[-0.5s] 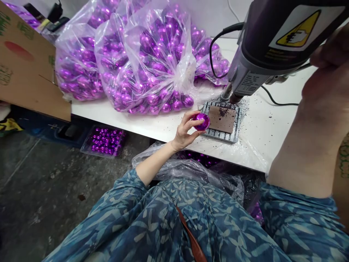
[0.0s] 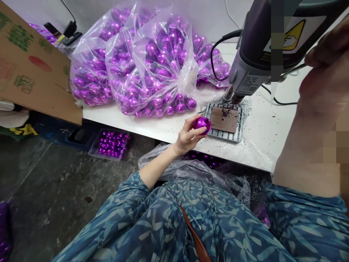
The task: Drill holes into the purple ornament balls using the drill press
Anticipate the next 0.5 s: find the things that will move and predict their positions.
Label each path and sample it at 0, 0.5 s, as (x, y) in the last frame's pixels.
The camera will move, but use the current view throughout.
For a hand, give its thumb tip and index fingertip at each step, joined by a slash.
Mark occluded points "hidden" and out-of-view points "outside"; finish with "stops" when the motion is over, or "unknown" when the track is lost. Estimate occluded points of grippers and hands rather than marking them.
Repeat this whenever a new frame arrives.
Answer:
left hand: (204, 136)/(203, 129) (205, 141)/(193, 133)

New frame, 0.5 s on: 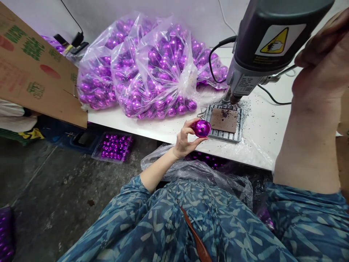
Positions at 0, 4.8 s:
shiny purple ornament ball: (202, 129) (225, 117)
drill press lever with red knob: (292, 68) (276, 93)
left hand: (206, 140)/(194, 133) (224, 126)/(224, 111)
right hand: outside/(334, 27) (273, 112)/(270, 115)

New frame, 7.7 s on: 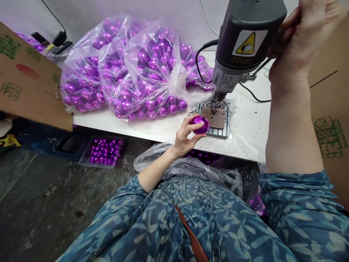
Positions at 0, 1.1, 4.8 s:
shiny purple ornament ball: (201, 125) (205, 128) (214, 115)
left hand: (205, 138)/(201, 124) (209, 142)/(199, 129) (216, 121)/(213, 110)
right hand: outside/(284, 22) outside/(283, 28) outside/(283, 34)

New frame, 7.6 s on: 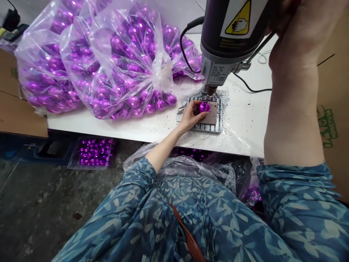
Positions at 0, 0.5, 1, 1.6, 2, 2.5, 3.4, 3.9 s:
shiny purple ornament ball: (204, 108) (191, 120) (190, 125) (196, 124) (200, 124) (202, 120) (204, 121) (205, 125)
left hand: (208, 114)/(201, 104) (195, 131)/(187, 113) (194, 136)/(189, 124) (187, 118)/(197, 119) (190, 119)/(204, 119) (192, 108)/(208, 114) (209, 126)/(199, 114) (216, 133)/(202, 119)

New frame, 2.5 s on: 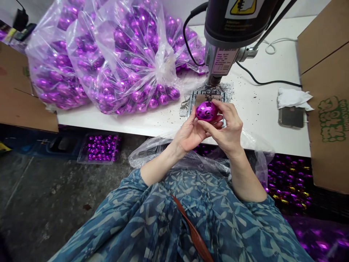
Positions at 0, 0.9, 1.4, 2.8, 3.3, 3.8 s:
shiny purple ornament ball: (206, 112) (208, 113) (209, 117) (196, 116) (185, 104) (180, 112)
left hand: (196, 100)/(213, 107) (213, 117)/(203, 106) (220, 125)/(206, 111) (197, 118)/(195, 108) (184, 101)/(183, 95) (181, 111)/(179, 105)
right hand: (199, 123)/(210, 100) (209, 125)/(215, 109) (218, 123)/(216, 114) (231, 114)/(226, 111) unknown

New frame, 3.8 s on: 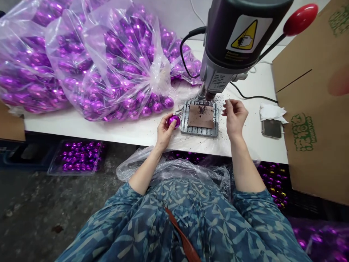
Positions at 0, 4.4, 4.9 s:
shiny purple ornament ball: (174, 122) (203, 113) (203, 112)
left hand: (176, 121)/(173, 114) (206, 119)/(202, 108) (207, 117)/(202, 108)

